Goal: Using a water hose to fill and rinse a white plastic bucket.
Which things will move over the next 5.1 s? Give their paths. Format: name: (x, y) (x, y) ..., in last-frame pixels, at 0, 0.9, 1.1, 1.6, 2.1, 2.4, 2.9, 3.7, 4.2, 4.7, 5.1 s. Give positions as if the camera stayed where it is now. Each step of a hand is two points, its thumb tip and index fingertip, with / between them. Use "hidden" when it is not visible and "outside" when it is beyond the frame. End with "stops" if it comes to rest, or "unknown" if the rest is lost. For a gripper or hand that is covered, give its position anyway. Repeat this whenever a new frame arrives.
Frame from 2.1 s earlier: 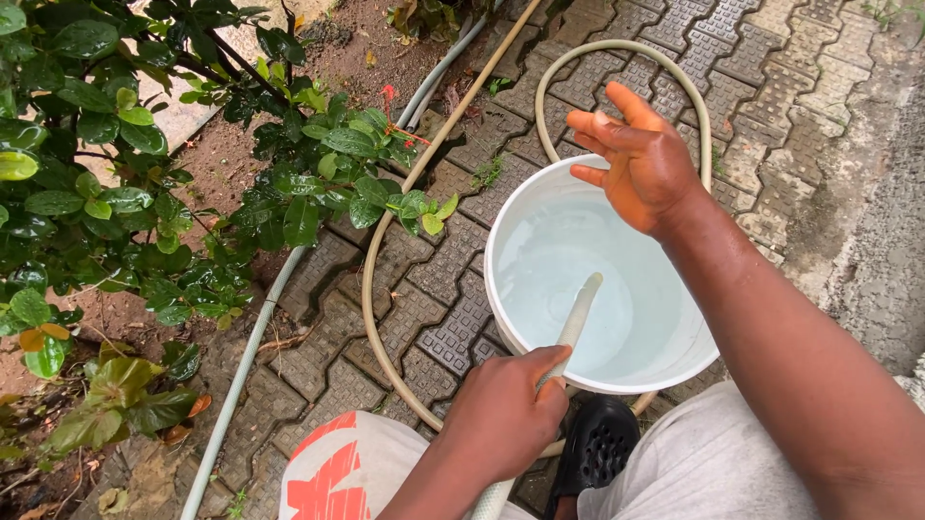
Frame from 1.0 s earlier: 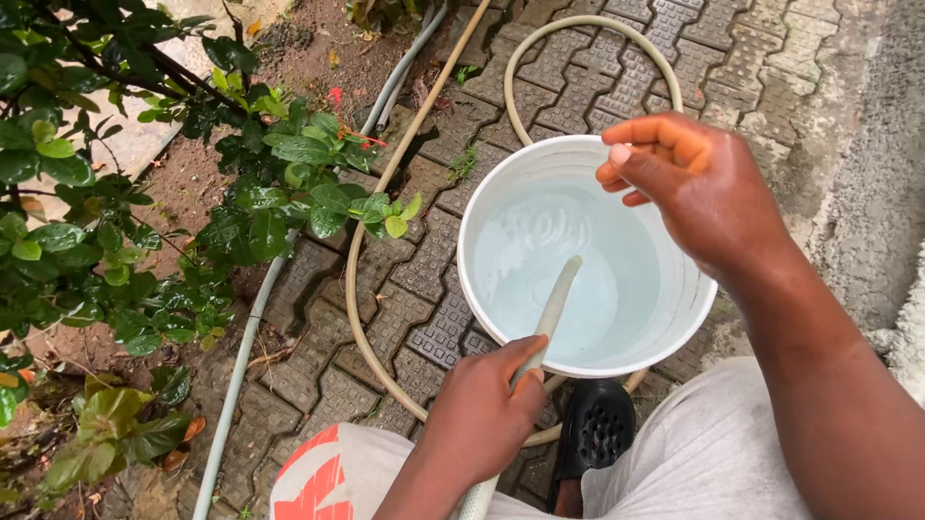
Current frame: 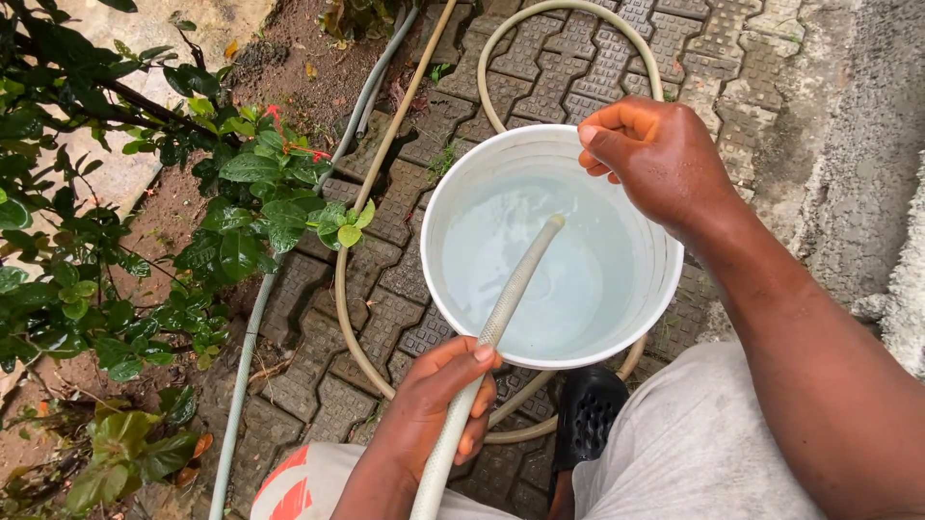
beige water hose: (494, 326) (462, 317) (465, 316) (469, 318) (474, 319) (477, 320) (480, 320) stops
left hand: (487, 347)/(497, 364) (476, 371)/(462, 378) (476, 372)/(465, 375) (483, 375)/(469, 377) (489, 376)/(475, 376) (493, 379)/(476, 379) (498, 377)/(483, 379) (508, 376)/(493, 377) stops
right hand: (582, 132)/(582, 139) (601, 119)/(600, 127) (609, 116)/(607, 125) (610, 116)/(608, 124) (610, 119)/(608, 130) (607, 122)/(607, 131) (606, 127)/(605, 132) (603, 128)/(603, 135) stops

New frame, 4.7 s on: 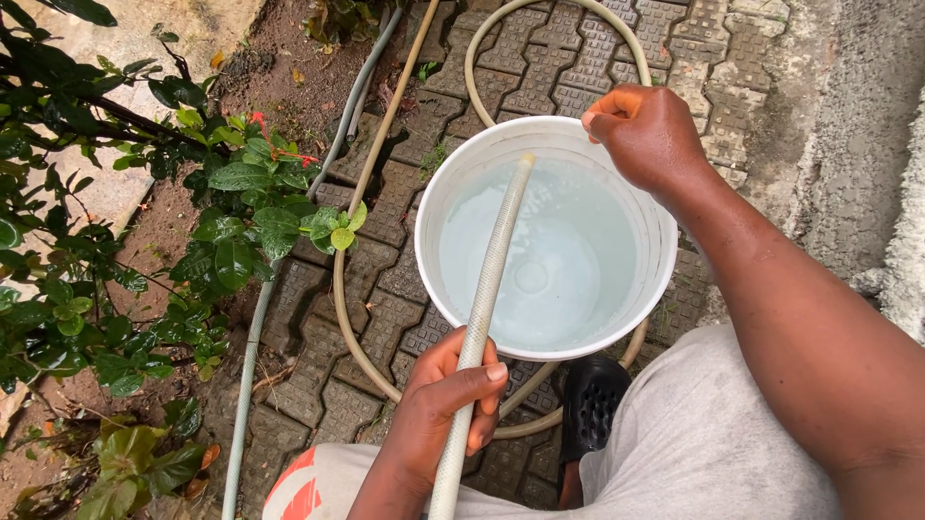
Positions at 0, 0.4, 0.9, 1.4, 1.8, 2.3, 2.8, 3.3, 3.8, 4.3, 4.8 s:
beige water hose: (481, 316) (480, 318) (480, 318) (480, 331) (507, 318) (498, 328) (490, 335) (477, 334) (477, 328) (473, 324) (469, 322)
left hand: (500, 368)/(489, 374) (502, 368)/(490, 375) (500, 368)/(489, 374) (500, 381)/(494, 381) (520, 369)/(516, 366) (515, 375)/(509, 376) (509, 383)/(503, 382) (498, 381)/(496, 382) (494, 370)/(491, 377) (490, 357)/(487, 372) (485, 353)/(481, 370)
right hand: (589, 118)/(592, 127) (589, 119)/(590, 127) (589, 119)/(591, 125) (632, 106)/(632, 108) (710, 163)/(694, 168) (654, 191)/(652, 185) (643, 199)/(642, 190) (631, 191)/(633, 184) (625, 194)/(625, 186) stops

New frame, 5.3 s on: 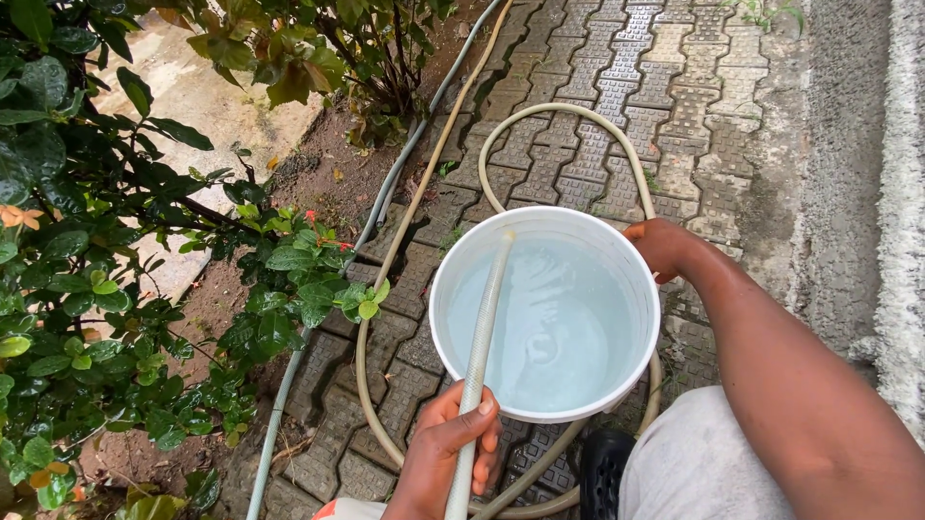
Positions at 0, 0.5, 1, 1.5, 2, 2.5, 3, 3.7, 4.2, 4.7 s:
right hand: (613, 264)/(614, 248) (613, 262)/(614, 250) (613, 264)/(613, 250) (614, 264)/(614, 250) (613, 265)/(612, 249) (614, 264)/(613, 249) (612, 262)/(612, 247) (611, 223)/(618, 229) (610, 231)/(617, 231) (613, 235)/(616, 233)

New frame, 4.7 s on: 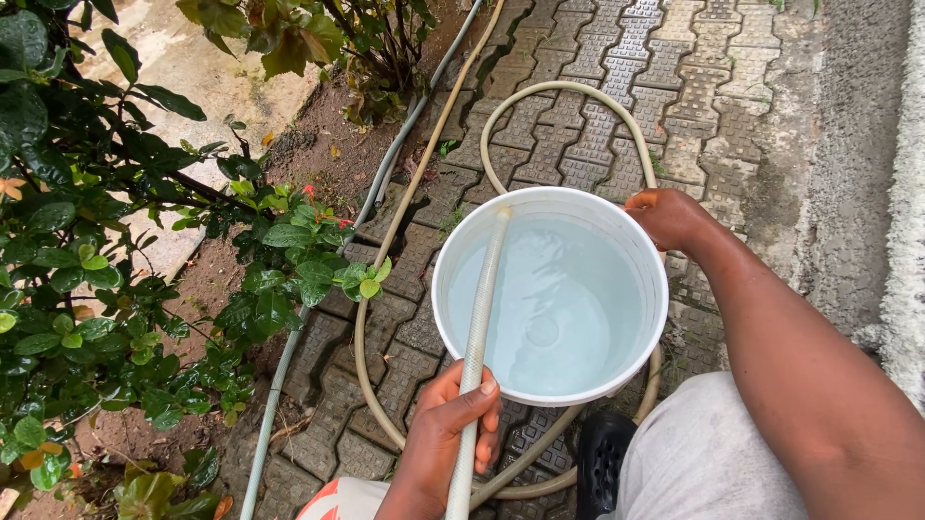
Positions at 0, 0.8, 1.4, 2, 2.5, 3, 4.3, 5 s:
beige water hose: (474, 348) (475, 347) (476, 348) (482, 349) (485, 350) stops

